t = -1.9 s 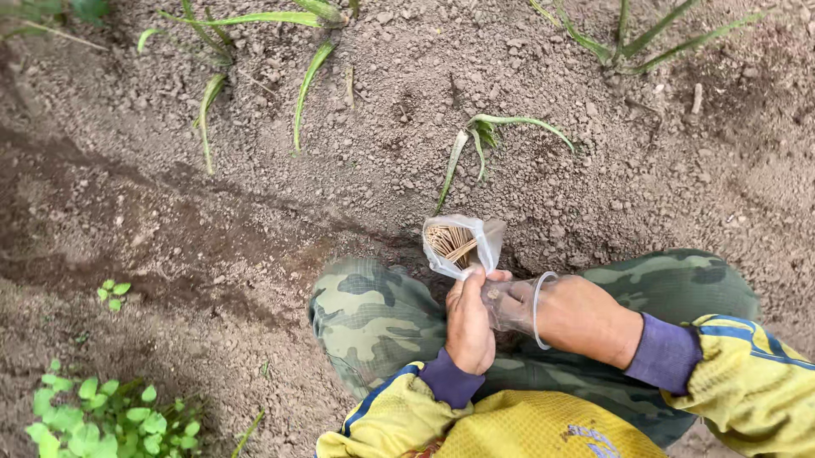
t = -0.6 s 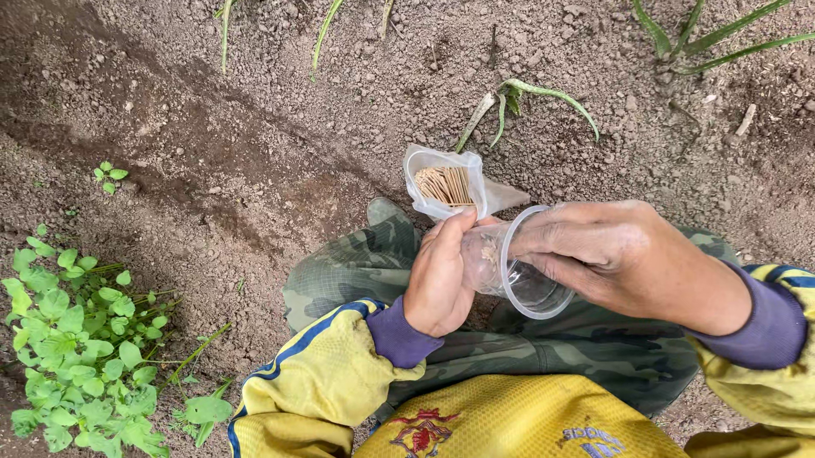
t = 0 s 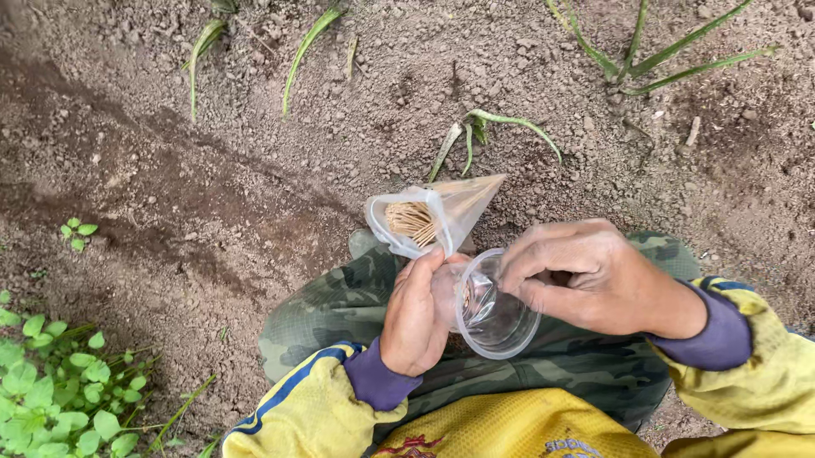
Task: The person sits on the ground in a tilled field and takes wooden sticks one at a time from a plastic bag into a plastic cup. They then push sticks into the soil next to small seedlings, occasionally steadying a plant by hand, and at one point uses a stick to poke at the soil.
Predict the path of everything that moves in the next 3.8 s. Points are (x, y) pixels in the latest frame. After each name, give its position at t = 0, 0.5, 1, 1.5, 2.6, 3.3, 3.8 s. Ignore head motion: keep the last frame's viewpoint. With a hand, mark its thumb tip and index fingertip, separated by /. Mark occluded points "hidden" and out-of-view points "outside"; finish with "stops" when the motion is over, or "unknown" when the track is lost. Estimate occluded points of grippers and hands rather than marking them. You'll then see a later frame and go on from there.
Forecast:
clear plastic bag of wooden sticks: (424, 218) (435, 215) (431, 213) (426, 211) (429, 212) (419, 232) (413, 274)
clear plastic cup: (486, 302) (484, 302) (492, 295) (496, 294) (499, 294) (464, 325) hidden
left hand: (435, 248)/(466, 259) (433, 248)/(460, 260) (440, 243)/(469, 253) (441, 241)/(473, 252) (442, 242)/(471, 253) (416, 275)/(440, 290) (401, 328)/(422, 349)
right hand: (521, 291)/(512, 287) (576, 230)/(574, 227) (543, 273)/(531, 261) (532, 278)/(523, 269) (541, 264)/(522, 252) (752, 75)/(743, 70) (645, 27)/(621, 9)

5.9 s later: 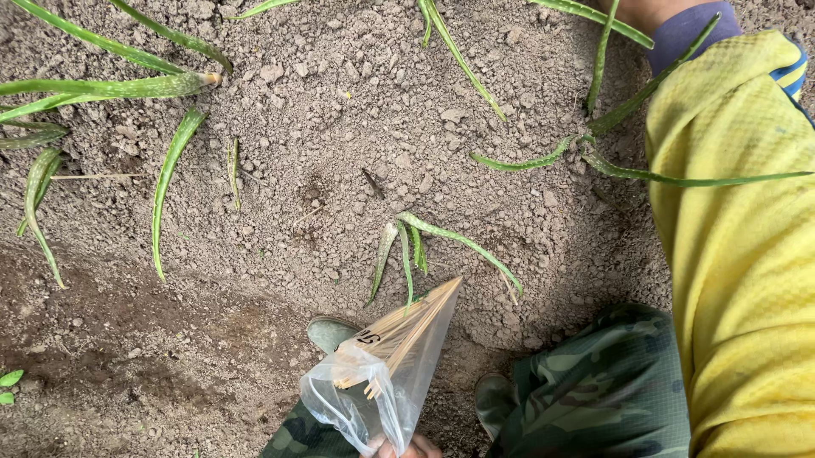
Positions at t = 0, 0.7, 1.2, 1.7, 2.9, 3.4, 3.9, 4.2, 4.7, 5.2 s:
clear plastic bag of wooden sticks: (381, 365) (380, 364) (398, 382) (420, 404) (423, 373) (414, 368) (420, 406) (425, 439) (499, 432) (540, 428)
left hand: (396, 426)/(418, 432) (396, 443)/(424, 454) (441, 437)/(468, 445) (439, 439)/(466, 451) (425, 434)/(449, 451) (416, 426)/(440, 440) outside outside outside outside

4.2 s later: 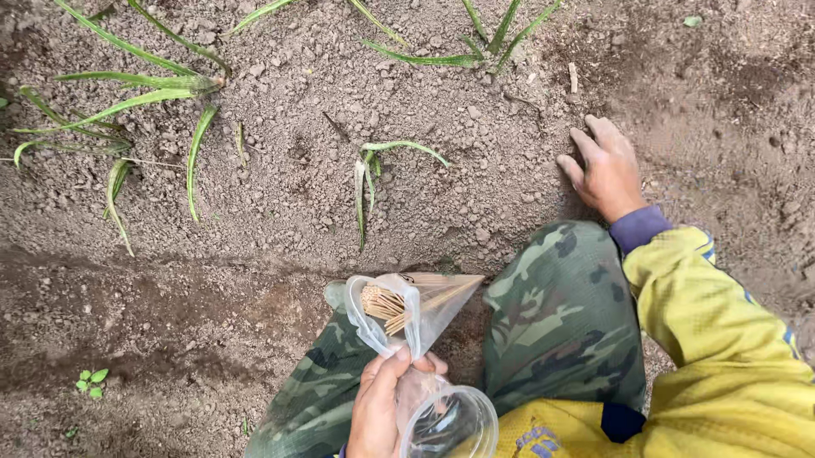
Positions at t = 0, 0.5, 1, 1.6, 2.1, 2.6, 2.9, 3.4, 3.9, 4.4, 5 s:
clear plastic bag of wooden sticks: (401, 308) (454, 284) (490, 280) (535, 284) (561, 270) (565, 277) (601, 273) (592, 272) (611, 271) (600, 270) (580, 273)
clear plastic cup: (444, 419) (503, 397) (551, 381) (588, 391) (627, 350) (629, 347) (646, 349) (672, 360) (678, 362) (675, 363) (662, 363)
left hand: (401, 350)/(425, 366) (458, 322)/(482, 340) (515, 310)/(539, 327) (554, 321)/(574, 346) (585, 301)/(605, 316) (580, 307)/(600, 315) (604, 300)/(622, 307) (619, 299)/(646, 318) (625, 299)/(654, 321) (623, 300)/(651, 321) (605, 303)/(633, 319)
right hand: (566, 154)/(578, 131) (591, 276)/(583, 262) (584, 408)/(566, 371) (585, 405)/(552, 366) (624, 356)/(609, 335) (645, 361)/(625, 347) (680, 371)/(650, 353) (729, 381)/(716, 361) (716, 404)/(715, 378) (721, 401)/(720, 381) (722, 393)/(716, 373)

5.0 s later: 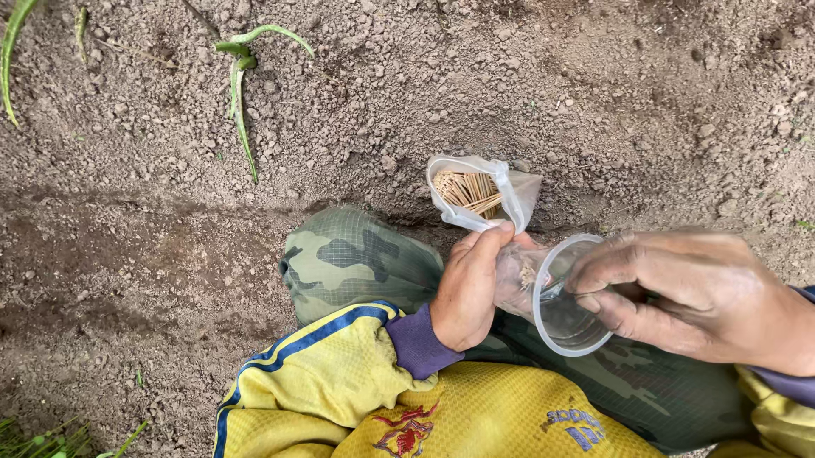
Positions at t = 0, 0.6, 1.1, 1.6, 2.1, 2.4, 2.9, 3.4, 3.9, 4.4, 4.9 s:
clear plastic bag of wooden sticks: (479, 192) (475, 190) (475, 190) (471, 189) (473, 194) (473, 213) (466, 228) (475, 225) (467, 225) (458, 227) (474, 224)
clear plastic cup: (556, 290) (551, 287) (549, 287) (549, 287) (556, 293) (557, 313) (533, 333) (542, 333) stops
left hand: (503, 225)/(531, 244) (496, 223)/(525, 241) (494, 222)/(523, 239) (494, 223)/(523, 241) (497, 229)/(527, 247) (497, 248)/(522, 268) (481, 263)/(506, 286) (489, 262)/(513, 286) (485, 264)/(511, 288) (480, 263)/(507, 286) (486, 262)/(514, 288)
right hand: (599, 310)/(595, 287) (587, 308)/(572, 280) (586, 303)/(561, 270) (586, 301)/(558, 271) (598, 302)/(567, 277) (609, 245)/(569, 234) (535, 124)/(493, 97) (525, 136)/(490, 97) (520, 135)/(492, 97) (527, 118)/(499, 107) (535, 120)/(500, 101)

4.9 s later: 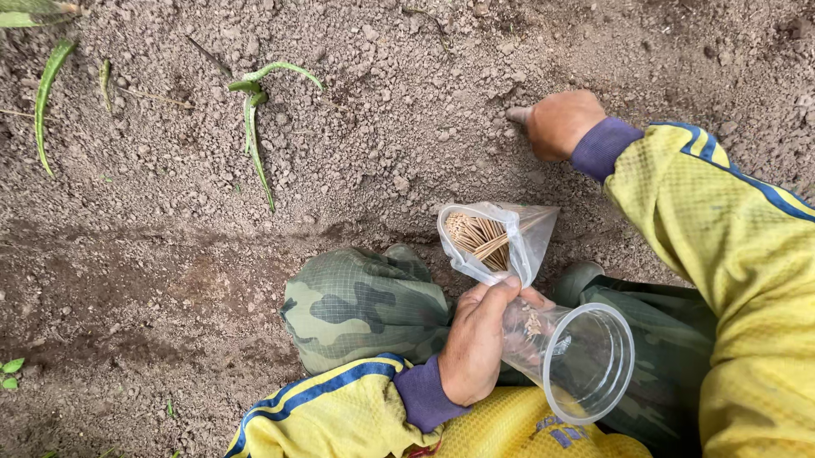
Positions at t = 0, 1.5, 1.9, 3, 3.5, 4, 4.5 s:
thin wooden stick: hidden hidden hidden hidden hidden (557, 101) (536, 83)
right hand: (547, 128)/(510, 112) (522, 106)/(511, 97) (520, 113)/(512, 100) (472, 237)/(459, 218) (486, 223)/(480, 211) (578, 110)/(609, 100) (553, 66)/(572, 71)

